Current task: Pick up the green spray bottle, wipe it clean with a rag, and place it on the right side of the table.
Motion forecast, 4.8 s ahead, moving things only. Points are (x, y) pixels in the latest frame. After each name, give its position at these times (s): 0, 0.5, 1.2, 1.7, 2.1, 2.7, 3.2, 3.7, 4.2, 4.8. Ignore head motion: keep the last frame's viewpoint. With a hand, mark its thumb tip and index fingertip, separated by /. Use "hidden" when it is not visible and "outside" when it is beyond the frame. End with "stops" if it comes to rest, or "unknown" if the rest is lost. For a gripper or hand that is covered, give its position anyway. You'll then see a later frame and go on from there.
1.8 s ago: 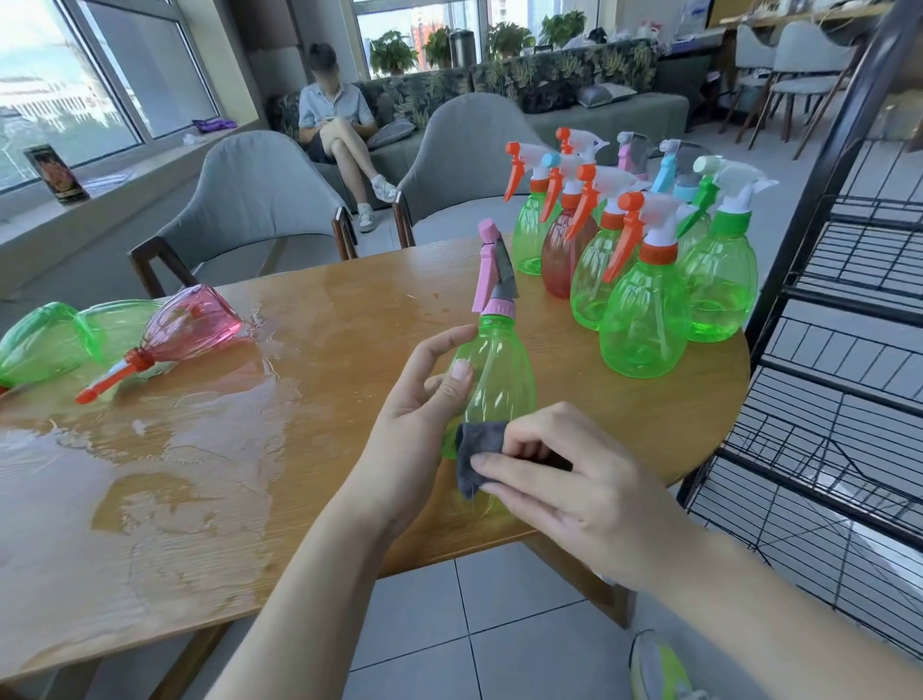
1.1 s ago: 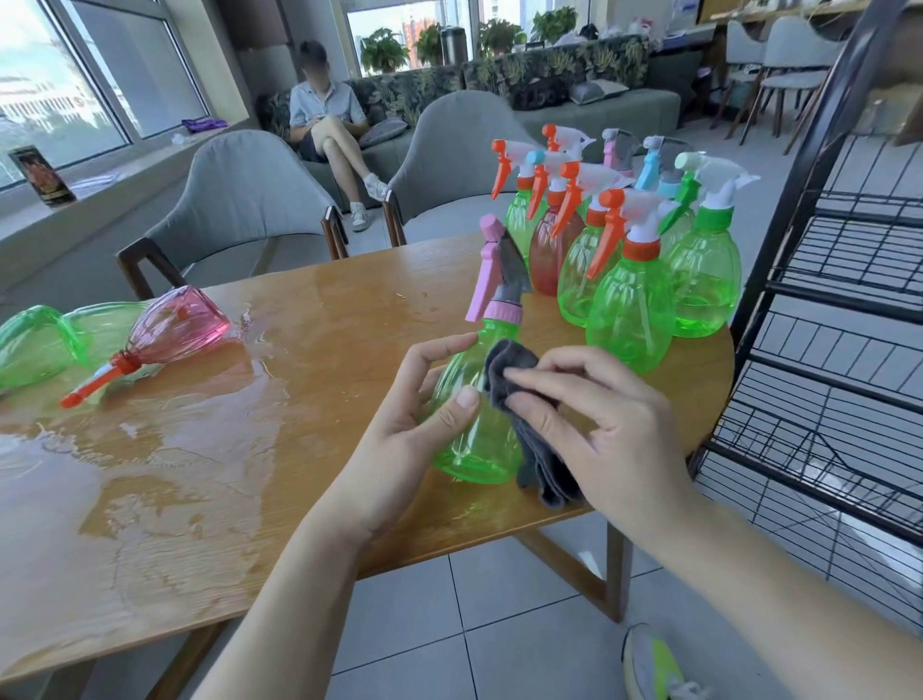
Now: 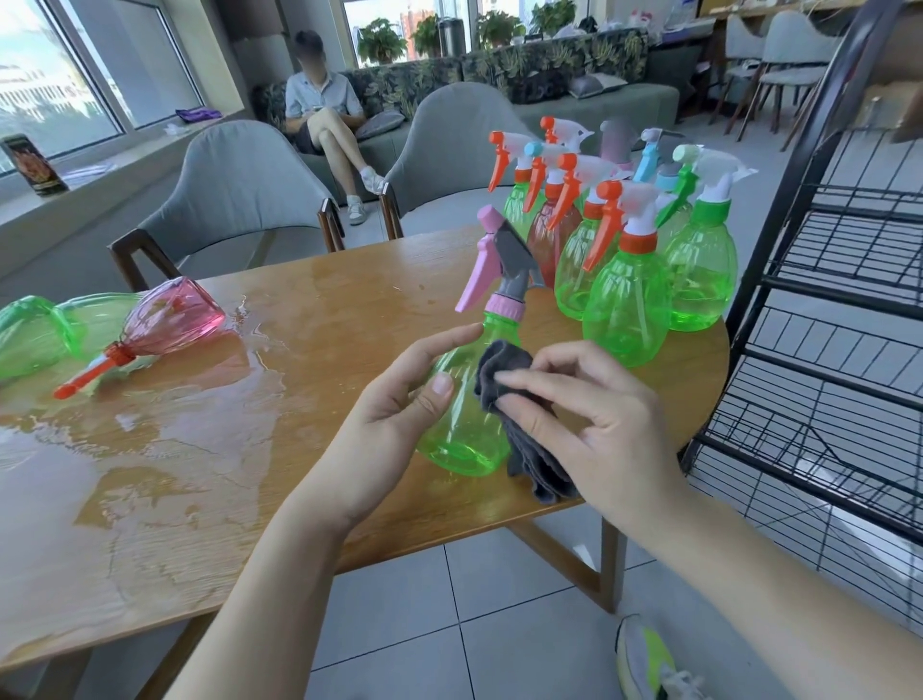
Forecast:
green spray bottle with pink and gray nozzle: (479, 369) (469, 354) (481, 364) (465, 355) (466, 359) (481, 375) (467, 365) (467, 364) (475, 376) (463, 359)
dark gray rag: (521, 426) (461, 430) (527, 409) (461, 432) (476, 412) (535, 412) (476, 432) (477, 426) (520, 438) (460, 444)
left hand: (457, 377)/(477, 337) (445, 363)/(463, 324) (449, 374)/(480, 341) (451, 356)/(464, 321) (444, 370)/(457, 333) (464, 378)/(476, 342) (453, 379)/(463, 335) (443, 382)/(457, 334) (449, 389)/(480, 348) (448, 361)/(457, 328)
right hand: (514, 394)/(506, 367) (481, 441)/(472, 422) (521, 363)/(510, 341) (482, 436)/(475, 423) (485, 411)/(479, 394) (513, 382)/(515, 345) (488, 453)/(477, 426) (486, 449)/(479, 418) (511, 401)/(506, 371) (478, 454)/(469, 438)

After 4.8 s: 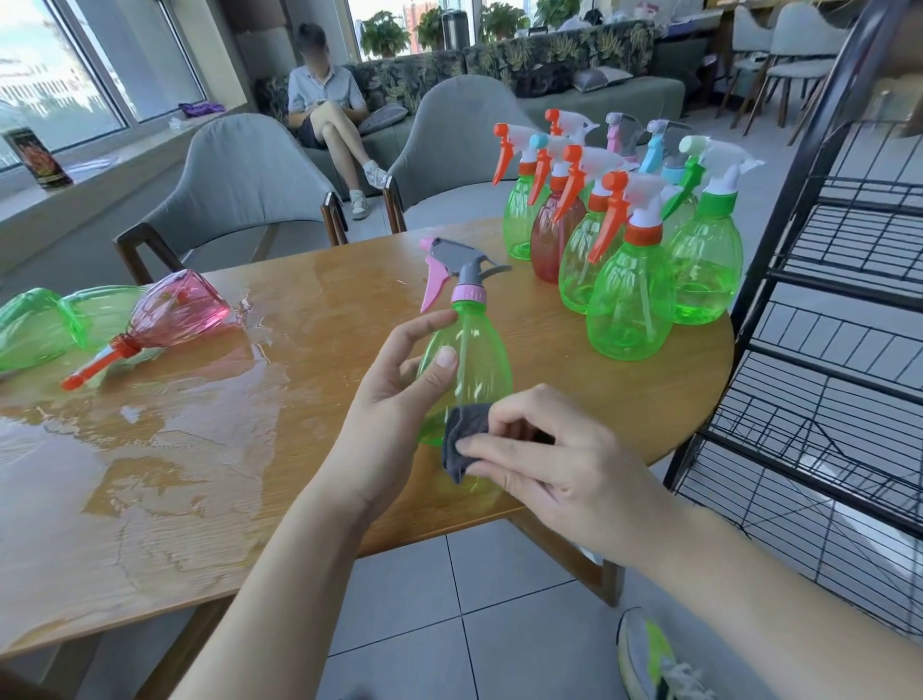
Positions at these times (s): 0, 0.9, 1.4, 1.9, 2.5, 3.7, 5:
green spray bottle with pink and gray nozzle: (467, 351) (479, 365) (463, 352) (488, 366) (480, 362) (481, 364) (474, 362)
dark gray rag: (464, 434) (522, 412) (456, 432) (538, 397) (527, 421) (531, 413) (517, 425)
left hand: (453, 352)/(461, 320) (455, 372)/(481, 334) (450, 354)/(454, 318) (470, 374)/(478, 335) (457, 370)/(485, 337) (477, 373)/(477, 336) (451, 359)/(479, 333)
right hand: (482, 445)/(473, 428) (516, 370)/(510, 349) (474, 439)/(468, 425) (527, 343)/(518, 326) (514, 384)/(506, 359) (523, 367)/(517, 344) (510, 382)/(501, 360)

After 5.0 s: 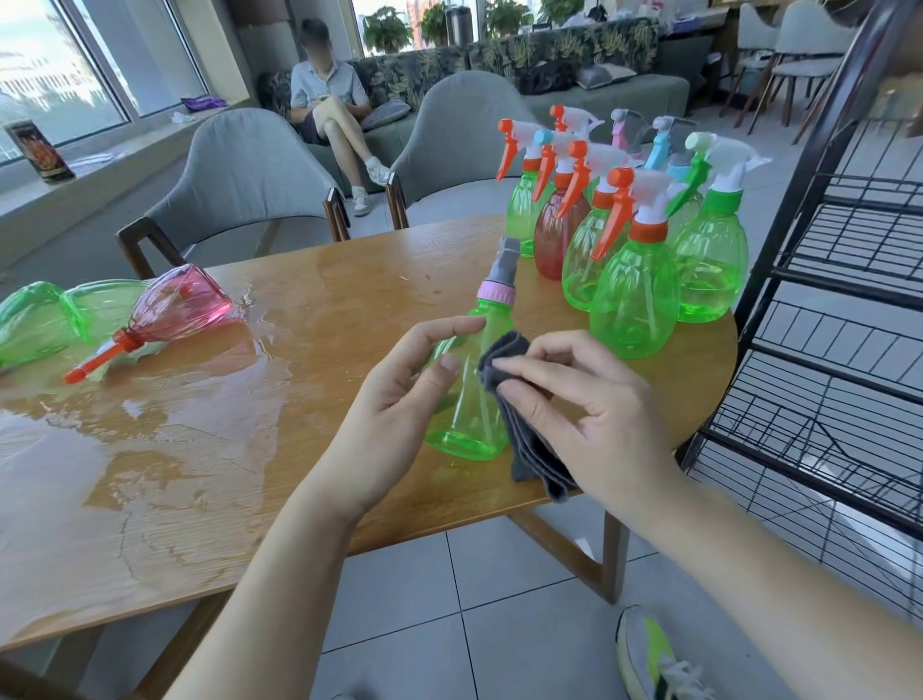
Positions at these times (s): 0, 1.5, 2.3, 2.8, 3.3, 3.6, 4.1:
dark gray rag: (521, 421) (519, 423) (488, 414) (535, 408) (515, 432) (486, 414) (543, 403)
left hand: (455, 354)/(483, 329) (464, 361)/(466, 325) (463, 350)/(455, 318) (478, 371)/(469, 308) (469, 358)/(472, 317) (458, 349)/(463, 314) (464, 375)/(482, 334)
right hand: (514, 379)/(505, 356) (508, 391)/(505, 356) (503, 428)/(491, 403) (528, 361)/(520, 335) (505, 402)/(496, 380) (500, 427)/(492, 409) (538, 338)/(531, 313)

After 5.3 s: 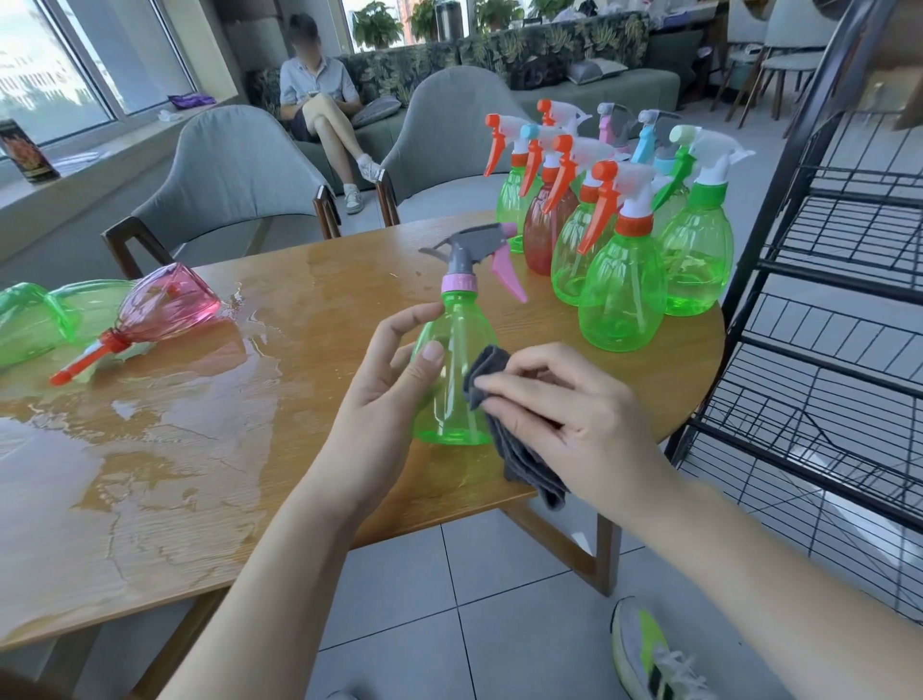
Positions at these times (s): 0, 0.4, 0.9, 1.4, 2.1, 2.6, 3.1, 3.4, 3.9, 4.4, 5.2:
green spray bottle with pink and gray nozzle: (457, 345) (466, 354) (457, 347) (462, 350) (467, 345) (448, 333) (443, 326) (426, 326) (437, 319) (436, 327) (460, 343)
dark gray rag: (508, 432) (515, 413) (482, 422) (511, 410) (523, 418) (539, 381) (517, 389) (496, 413) (514, 392) (540, 367) (516, 300)
left hand: (442, 343)/(449, 313) (442, 352)/(463, 323) (435, 345)/(451, 318) (433, 346)/(449, 320) (451, 360)/(454, 314) (446, 323)/(438, 286) (447, 313)/(431, 288) (432, 306)/(401, 289) (450, 307)/(414, 280) (462, 320)/(411, 269) (472, 430)/(453, 319)
right hand: (497, 392)/(489, 371) (506, 362)/(500, 336) (481, 413)/(471, 395) (508, 362)/(498, 337) (509, 371)/(496, 341) (552, 331)/(548, 303) (523, 343)/(520, 322) (499, 376)/(493, 359) (518, 348)/(529, 328) (554, 314)/(561, 312) (522, 258)/(523, 239)

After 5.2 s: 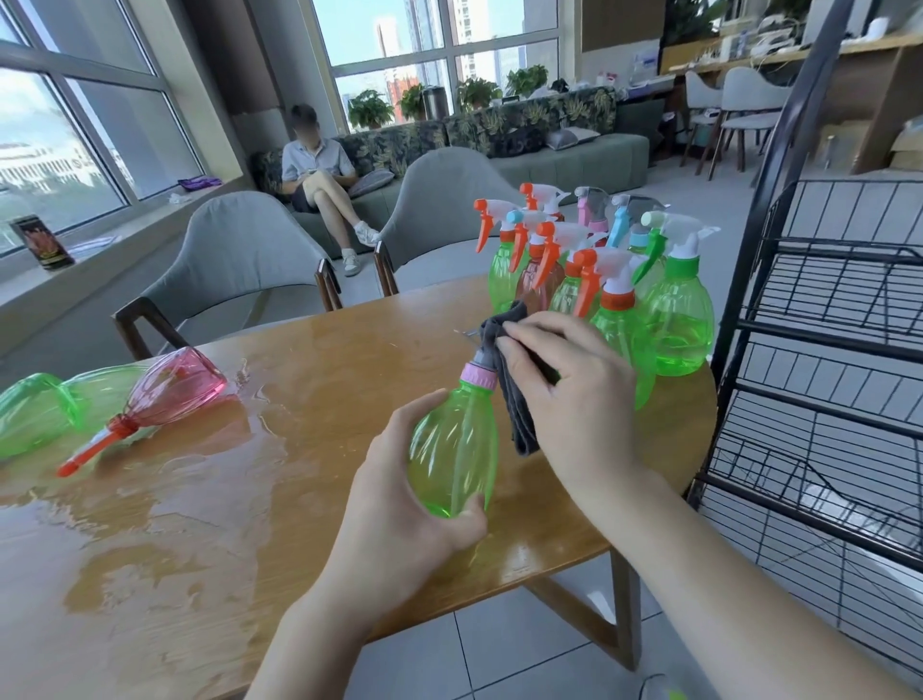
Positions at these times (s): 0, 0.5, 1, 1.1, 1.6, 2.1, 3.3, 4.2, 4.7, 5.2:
green spray bottle with pink and gray nozzle: (461, 424) (459, 427) (453, 428) (447, 429) (465, 434) (457, 423) (445, 436) (437, 440) (459, 427) (473, 442)
dark gray rag: (512, 378) (515, 392) (514, 411) (510, 417) (546, 370) (510, 408) (547, 392) (519, 417) (522, 458) (533, 445)
left hand: (478, 511)/(453, 402) (476, 512)/(450, 408) (470, 510)/(441, 414) (467, 507)/(436, 415) (492, 518)/(448, 413) (488, 497)/(439, 404) (444, 524)/(438, 404) (424, 532)/(430, 410) (471, 505)/(427, 388) (477, 496)/(464, 416)
right hand: (515, 340)/(514, 322) (524, 346)/(519, 327) (523, 366)/(520, 342) (518, 378)/(513, 355) (571, 311)/(562, 293) (518, 369)/(496, 351) (550, 350)/(538, 344) (525, 359)/(504, 354) (520, 396)/(507, 403) (531, 382)/(506, 383)

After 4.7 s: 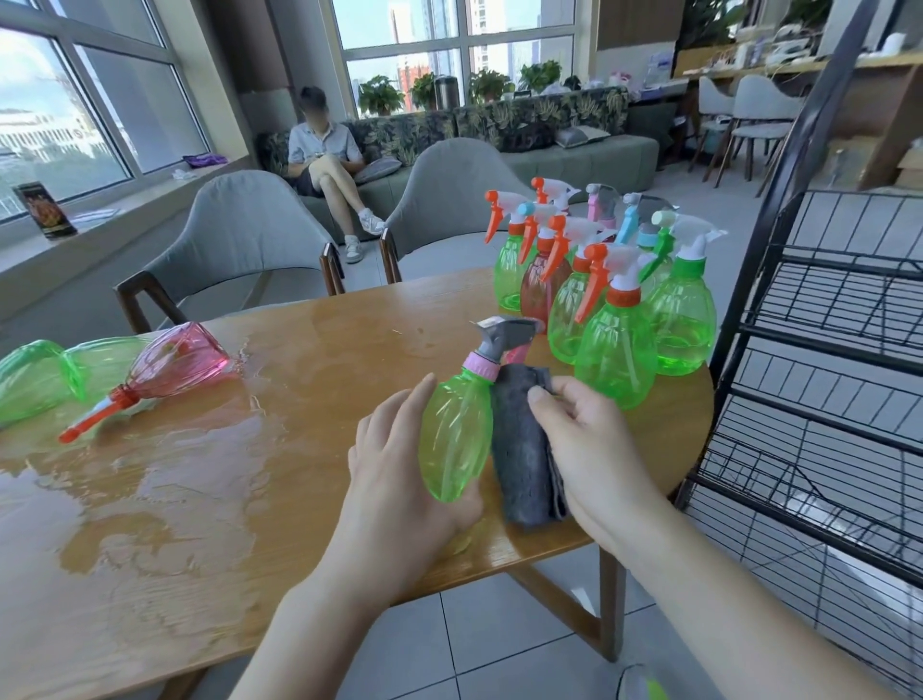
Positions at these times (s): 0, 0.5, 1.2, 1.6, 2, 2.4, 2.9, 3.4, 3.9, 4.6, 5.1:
green spray bottle with pink and gray nozzle: (463, 411) (478, 426) (495, 423) (496, 417) (490, 420) (469, 410) (478, 413) (479, 420) (483, 417) (475, 411) (473, 418)
dark gray rag: (524, 445) (535, 433) (530, 435) (528, 432) (536, 439) (515, 417) (525, 441) (506, 370) (526, 431) (511, 407) (540, 372)
left hand: (471, 488)/(434, 372) (480, 477)/(471, 400) (532, 500)/(474, 394) (523, 495)/(476, 399) (522, 484)/(483, 384) (508, 478)/(457, 375) (510, 489)/(468, 378) (520, 490)/(477, 380) (519, 489)/(482, 382) (505, 488)/(466, 384) (491, 491)/(466, 392)
right hand: (525, 384)/(511, 391) (536, 371)/(512, 371) (506, 370)/(501, 373) (504, 361)/(499, 363) (500, 362)/(497, 368) (517, 367)/(473, 372) (516, 382)/(512, 357) (492, 375)/(480, 375) (527, 373)/(518, 365) (502, 390)/(510, 364) (553, 333)/(547, 312)

